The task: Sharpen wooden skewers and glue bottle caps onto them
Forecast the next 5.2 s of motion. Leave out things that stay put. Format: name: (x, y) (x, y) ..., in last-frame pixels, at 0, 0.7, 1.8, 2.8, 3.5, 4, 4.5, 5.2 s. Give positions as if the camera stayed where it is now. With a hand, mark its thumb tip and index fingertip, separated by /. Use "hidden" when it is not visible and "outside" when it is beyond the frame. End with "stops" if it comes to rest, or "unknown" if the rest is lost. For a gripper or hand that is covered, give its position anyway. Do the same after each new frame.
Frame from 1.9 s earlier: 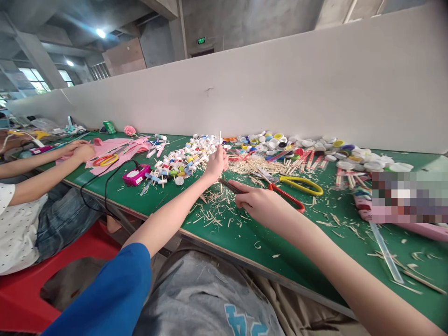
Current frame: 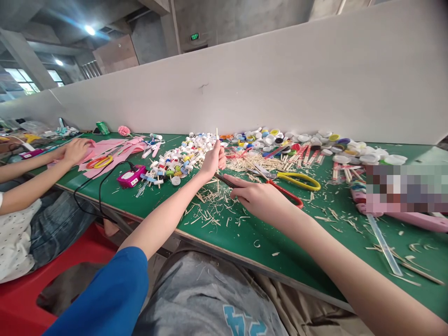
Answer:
dark utility knife: (231, 185) (233, 195) (233, 193) (232, 191) (232, 185) (231, 187) (233, 189) (237, 189)
right hand: (241, 194)/(236, 203) (245, 203)/(237, 210) (244, 202)/(233, 205) (244, 199)/(227, 193) (242, 193)/(230, 179) (238, 195)/(225, 180) (240, 195)/(225, 181) (244, 195)/(228, 181)

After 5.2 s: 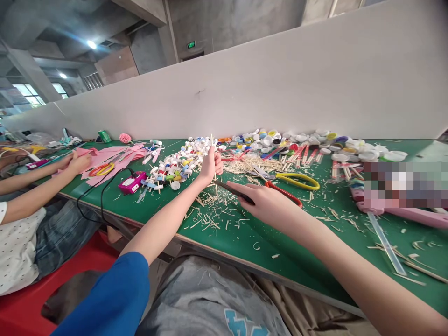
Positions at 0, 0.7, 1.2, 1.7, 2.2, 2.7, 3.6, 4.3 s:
left hand: (212, 143)/(216, 163) (219, 145)/(217, 164) (218, 144)/(216, 164) (219, 144)/(216, 164) (220, 145)/(216, 165) stops

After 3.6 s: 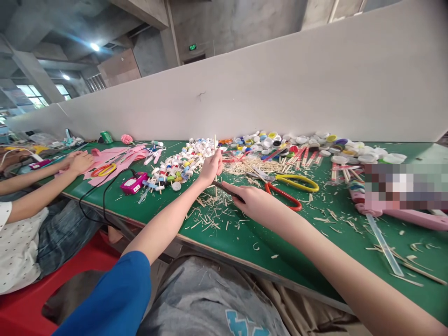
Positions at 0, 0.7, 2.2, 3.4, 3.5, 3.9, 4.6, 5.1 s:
dark utility knife: (231, 191) (232, 194) (233, 200) (232, 195) (232, 196) (235, 199) (231, 193) (231, 202)
right hand: (237, 196)/(221, 183) (238, 200)/(224, 186) (238, 203)/(222, 191) (238, 201)/(222, 188) (238, 204)/(221, 190) (239, 203)/(224, 190) (237, 199)/(223, 186) (238, 207)/(222, 195)

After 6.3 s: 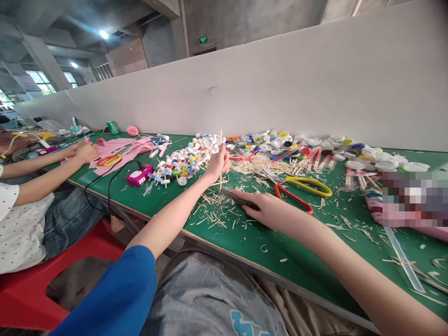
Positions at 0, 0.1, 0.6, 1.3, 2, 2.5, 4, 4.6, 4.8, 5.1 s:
dark utility knife: (241, 200) (241, 199) (238, 192) (239, 192) (240, 195) (240, 198) (237, 190) (237, 194) (243, 198) (246, 200)

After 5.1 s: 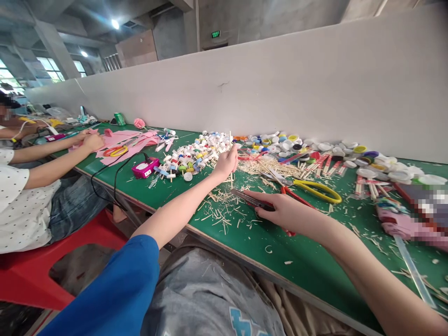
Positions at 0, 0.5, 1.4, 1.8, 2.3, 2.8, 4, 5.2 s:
dark utility knife: (253, 201) (252, 192) (250, 195) (247, 194) (250, 192) (246, 193) (252, 192) (252, 191)
right hand: (258, 210)/(243, 192) (258, 200)/(244, 184) (256, 200)/(240, 184) (253, 201)/(236, 185) (255, 199)/(240, 183) (251, 199)/(236, 184) (259, 199)/(242, 183) (259, 196)/(243, 181)

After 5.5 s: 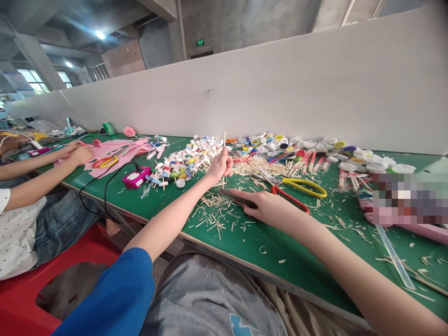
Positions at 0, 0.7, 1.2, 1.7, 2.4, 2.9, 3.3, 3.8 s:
dark utility knife: (240, 199) (242, 194) (244, 200) (245, 197) (248, 190) (249, 190) (244, 194) (246, 203)
left hand: (225, 145)/(228, 167) (225, 145)/(229, 169) (225, 146)/(229, 169) (226, 146)/(230, 169) (232, 148)/(234, 171) (231, 149)/(228, 171) (230, 149)/(227, 172) (216, 143)/(220, 164)
right hand: (248, 204)/(230, 191) (250, 199)/(232, 185) (251, 207)/(233, 194) (254, 204)/(234, 191) (256, 195)/(236, 180) (247, 195)/(236, 181) (246, 199)/(232, 188) (247, 206)/(235, 195)

